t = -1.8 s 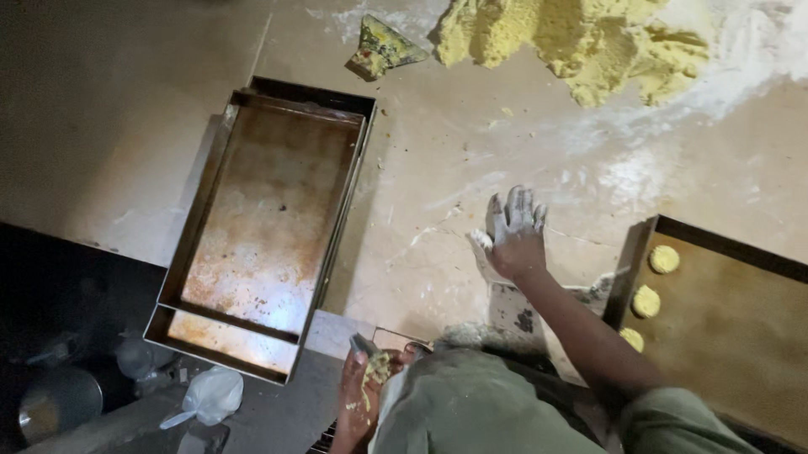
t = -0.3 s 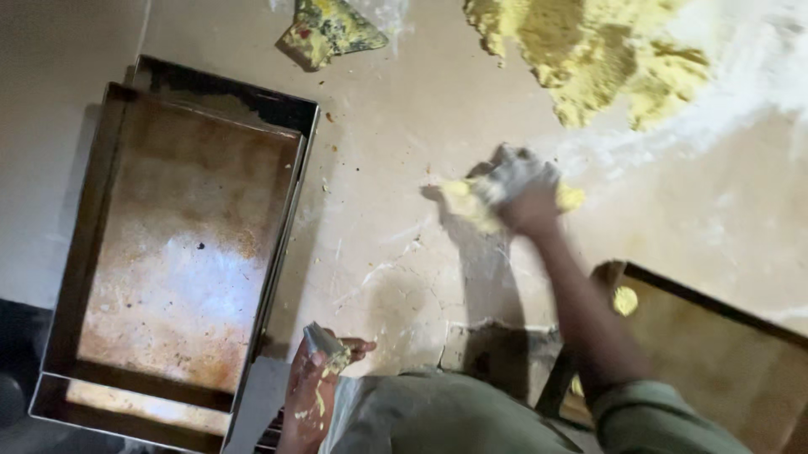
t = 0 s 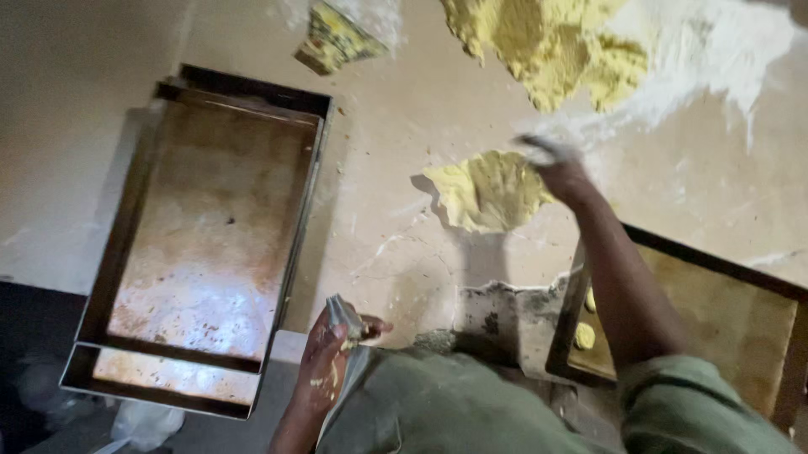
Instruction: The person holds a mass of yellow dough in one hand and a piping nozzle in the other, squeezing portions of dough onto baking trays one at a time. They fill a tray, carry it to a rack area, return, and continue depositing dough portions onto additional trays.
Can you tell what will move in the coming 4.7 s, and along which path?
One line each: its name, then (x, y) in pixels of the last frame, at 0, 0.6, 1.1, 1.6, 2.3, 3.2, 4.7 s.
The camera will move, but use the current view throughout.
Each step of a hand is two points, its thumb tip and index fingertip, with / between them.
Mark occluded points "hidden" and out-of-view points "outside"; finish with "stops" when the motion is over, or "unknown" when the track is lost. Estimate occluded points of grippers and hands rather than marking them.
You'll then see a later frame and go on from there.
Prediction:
lump of yellow dough: (490, 190) (472, 177) (464, 187) (479, 215) (558, 143) (483, 152) (594, 423)
metal piping nozzle: (345, 317) (323, 367) (369, 384) (356, 352) (428, 280) (347, 247) (609, 355)
metal baking tray with dough rounds: (701, 322) (701, 322) (701, 322) (701, 322) (701, 322) (701, 322) (565, 301)
left hand: (339, 324)/(355, 315) (313, 377)/(332, 357) (360, 388)/(381, 374) (349, 356)/(366, 351) (425, 279)/(437, 283) (342, 253)/(362, 246) (623, 377)/(640, 381)
right hand: (522, 164)/(517, 141) (453, 182)/(460, 150) (468, 109)/(478, 88) (425, 248)/(432, 217) (554, 126)/(564, 97) (480, 137)/(486, 106) (693, 347)/(703, 340)

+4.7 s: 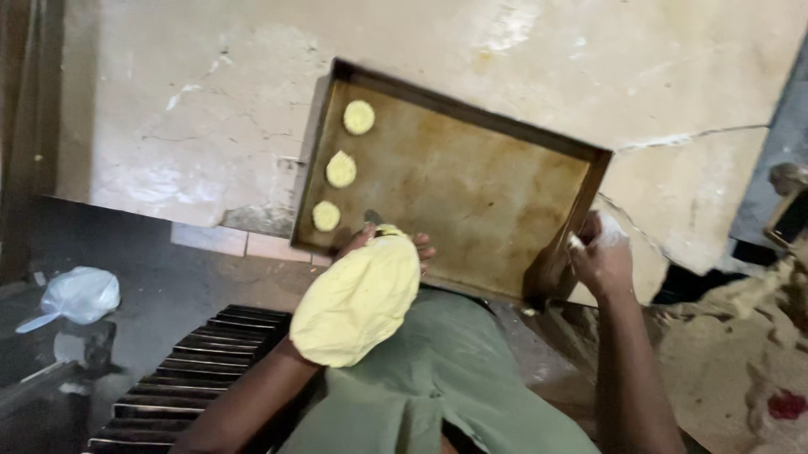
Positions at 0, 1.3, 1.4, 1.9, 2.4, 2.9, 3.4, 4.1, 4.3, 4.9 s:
lump of yellow dough: (357, 300) (408, 288) (415, 285) (393, 312) (412, 323) (406, 315) (432, 290) (445, 300) (448, 296) (434, 326)
metal piping nozzle: (375, 222) (407, 202) (394, 201) (359, 228) (375, 231) (390, 234) (429, 205) (437, 205) (420, 214) (414, 253)
metal baking tray with dough rounds: (448, 185) (414, 191) stops
left hand: (379, 247)/(415, 255) (400, 212)/(419, 223) (394, 216)/(412, 228) (364, 234)/(371, 258) (380, 254)/(392, 263) (393, 251)/(411, 245) (436, 214)/(438, 229) (438, 210)/(444, 232) (434, 224)/(435, 247) (426, 266)/(433, 284)
right hand: (569, 238)/(583, 231) (390, 218)/(390, 213) (412, 212)/(414, 210) (397, 246)/(403, 243) (390, 245)/(387, 236) (401, 268)/(401, 234) (475, 231)/(467, 218) (456, 207)/(462, 221) (454, 212)/(448, 209) (434, 259)/(436, 252)

